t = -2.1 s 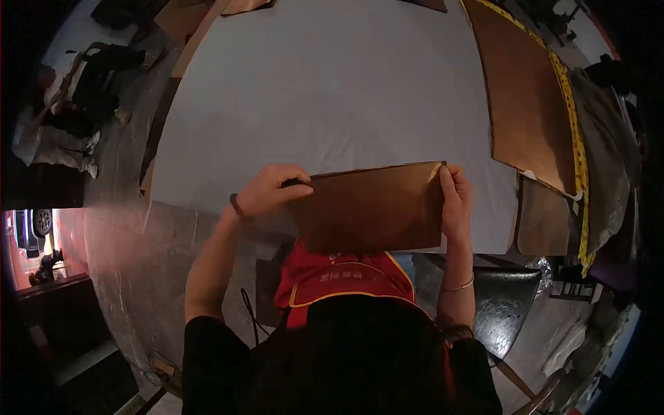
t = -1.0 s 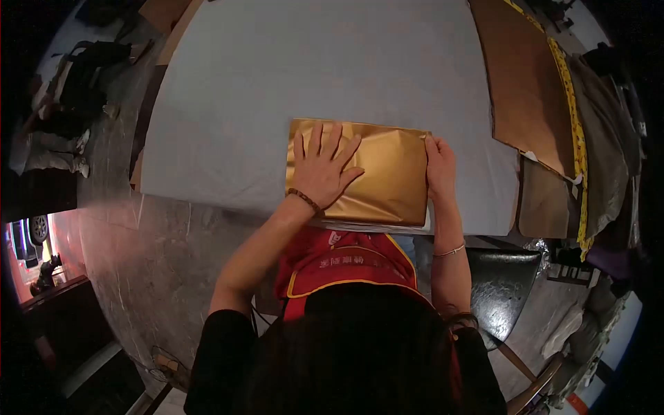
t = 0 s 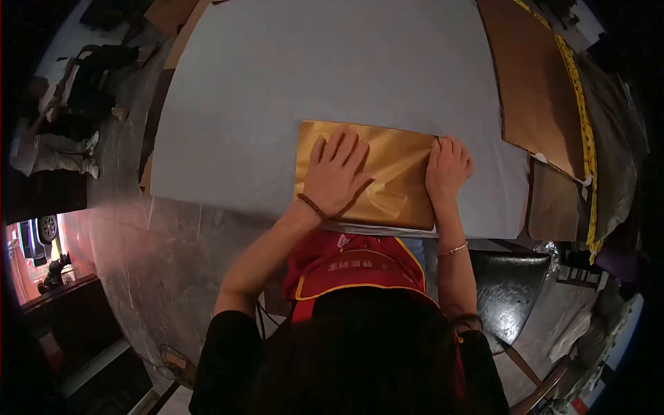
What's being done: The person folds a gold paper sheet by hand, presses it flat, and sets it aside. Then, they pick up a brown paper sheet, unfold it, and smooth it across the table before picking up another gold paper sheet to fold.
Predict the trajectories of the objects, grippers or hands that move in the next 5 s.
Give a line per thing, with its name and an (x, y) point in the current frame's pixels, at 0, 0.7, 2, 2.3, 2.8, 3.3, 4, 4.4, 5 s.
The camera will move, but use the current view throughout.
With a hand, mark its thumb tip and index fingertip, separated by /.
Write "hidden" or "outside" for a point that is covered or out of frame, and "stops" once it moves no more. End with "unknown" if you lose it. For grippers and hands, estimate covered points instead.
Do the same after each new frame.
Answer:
left hand: (368, 176)/(365, 143) (389, 215)/(399, 178) (386, 218)/(403, 195) (381, 216)/(399, 193) (391, 220)/(407, 198) (387, 215)/(398, 190) (385, 214)/(392, 186) (366, 191)/(378, 161) (369, 246)/(367, 206)
right hand: (436, 144)/(440, 142) (436, 144)/(439, 142) (413, 164)/(429, 146) (352, 224)/(360, 192) (453, 230)/(467, 213) (396, 215)/(406, 198) (387, 198)/(402, 164) (375, 198)/(386, 167) (367, 204)/(381, 169)

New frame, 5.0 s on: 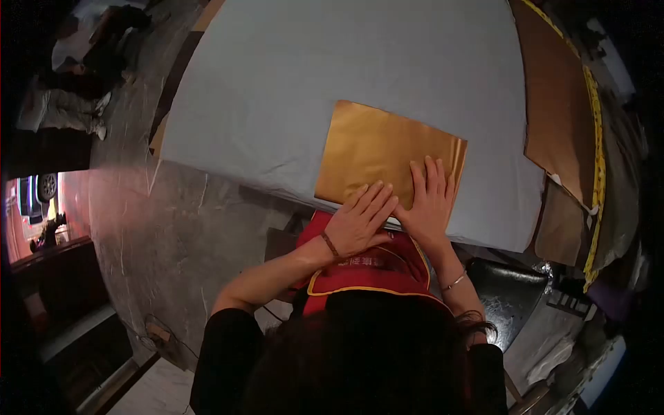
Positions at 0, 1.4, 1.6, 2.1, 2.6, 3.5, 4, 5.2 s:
folded gold paper sheet: (389, 164) (389, 164) (399, 170) (397, 158) (400, 153) (439, 151) (414, 158) (408, 151)
left hand: (387, 239)/(393, 197) (359, 128)/(367, 100) (371, 129)/(380, 105) (396, 122)/(390, 102) (394, 125)/(391, 106) (403, 178)/(408, 175) (389, 186)/(396, 180) (452, 161)/(442, 120)
right hand: (391, 196)/(412, 163) (392, 199)/(417, 164) (391, 199)/(417, 163) (392, 197)/(417, 161) (395, 199)/(420, 163) (462, 191)/(464, 184) (443, 164)/(454, 141) (419, 164)/(439, 128)

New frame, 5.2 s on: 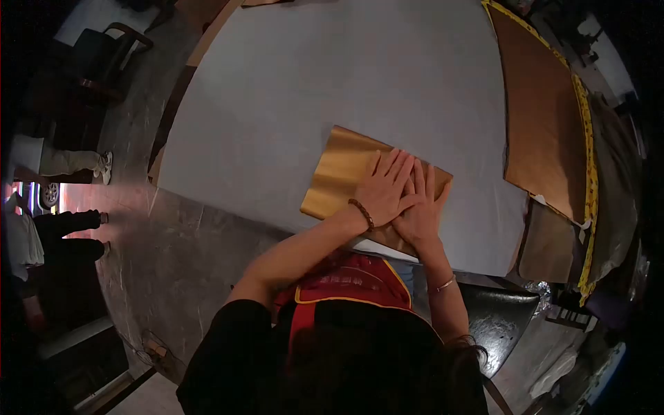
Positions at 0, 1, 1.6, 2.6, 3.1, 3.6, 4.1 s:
folded gold paper sheet: (376, 189) (381, 190) (381, 190) (381, 190) (381, 190) (390, 205) (390, 135)
left hand: (419, 197)/(410, 157) (369, 161)/(362, 127) (364, 220)/(363, 179) (382, 178)/(372, 140) (367, 166)/(357, 129) (366, 169)/(359, 133) (285, 141)/(270, 119)
right hand: (388, 200)/(406, 164) (393, 215)/(403, 185) (389, 225)/(403, 185) (374, 239)/(378, 210) (388, 194)/(398, 160) (422, 175)/(434, 162) (434, 127)/(431, 133)

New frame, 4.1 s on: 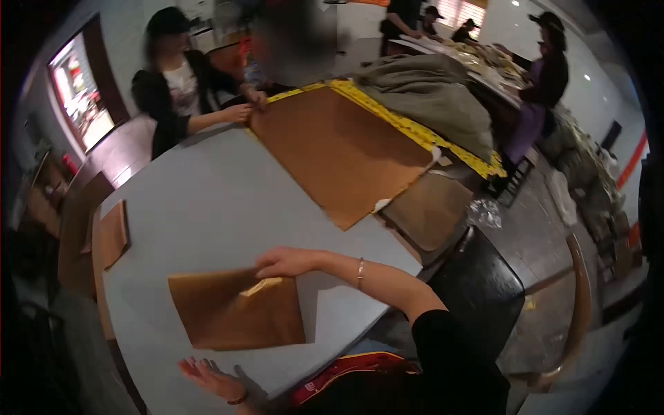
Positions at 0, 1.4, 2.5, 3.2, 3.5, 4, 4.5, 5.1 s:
folded gold paper sheet: (241, 309) (112, 235) (117, 229) stops
large brown paper sheet: (309, 187) (309, 187) (309, 187) (309, 187) (309, 187) (309, 187) (349, 146) (348, 144)
left hand: (207, 354)/(188, 348) (100, 253)/(89, 247) (314, 223)/(316, 215) (337, 214)/(332, 210) (328, 198)/(324, 200) (314, 210)/(315, 205) (324, 213)/(329, 205) (337, 197)/(337, 194)
right hand: (260, 275)/(265, 276) (205, 300)/(197, 282) (415, 284)/(409, 272) (451, 239)/(448, 240) (382, 194)/(378, 193) (353, 215)/(352, 209) (351, 216)/(352, 208) (355, 206)/(360, 204)

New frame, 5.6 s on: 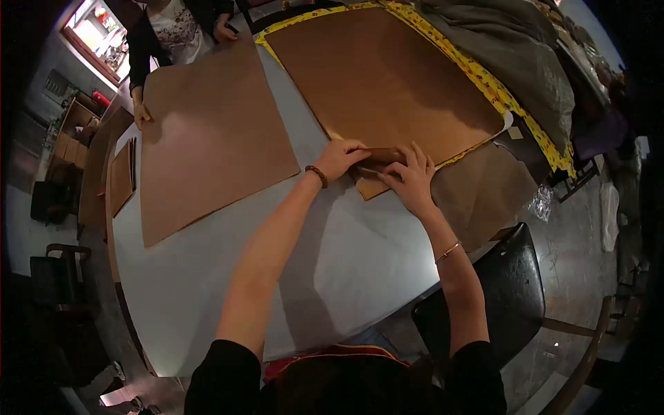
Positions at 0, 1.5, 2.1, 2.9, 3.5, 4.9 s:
large brown paper sheet: (386, 86) (383, 86) (380, 84) (377, 83) (351, 83) (204, 343)
left hand: (367, 153)/(368, 156) (360, 150)/(367, 139) (369, 158)/(370, 148) (353, 155)/(367, 152) (334, 213)/(343, 202) (177, 374)/(190, 351)
right hand: (382, 178)/(389, 174) (389, 164)/(395, 163) (389, 164)/(392, 151) (401, 158)/(392, 145) (318, 93)/(317, 100) (389, 336)/(376, 314)

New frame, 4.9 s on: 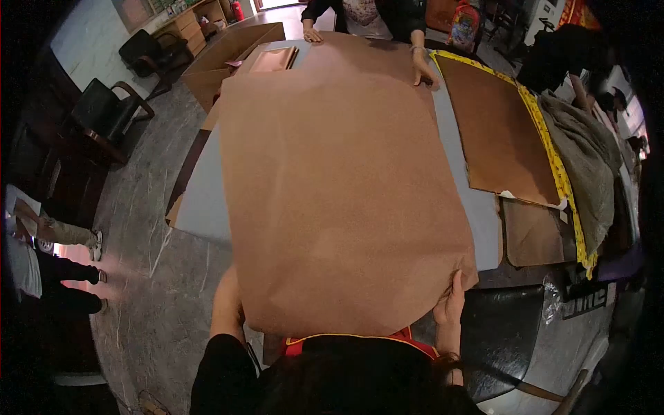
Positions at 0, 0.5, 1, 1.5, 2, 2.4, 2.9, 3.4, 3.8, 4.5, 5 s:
large brown paper sheet: (342, 187) (355, 189) (347, 189) (345, 186) (351, 198) (359, 199) (347, 203) (371, 197) (372, 195) (366, 193) (369, 179)
left hand: (253, 211)/(273, 208) (273, 270)/(277, 259) (263, 289)/(262, 278) (237, 262)/(243, 258) (248, 259)/(248, 248) (255, 266)/(256, 254) (254, 178)/(250, 179) (271, 155)/(265, 158) (281, 155)/(271, 157) (286, 161)/(283, 162) (280, 142)/(280, 142)
right hand: (463, 270)/(453, 257) (448, 284)/(441, 274) (444, 290)/(437, 280) (440, 278)/(438, 275) (438, 281)/(433, 272) (441, 278)/(437, 270) (439, 279)/(435, 271) (437, 277)/(438, 269) (436, 275)/(436, 266) (488, 167)/(477, 170) (471, 114)/(461, 127)

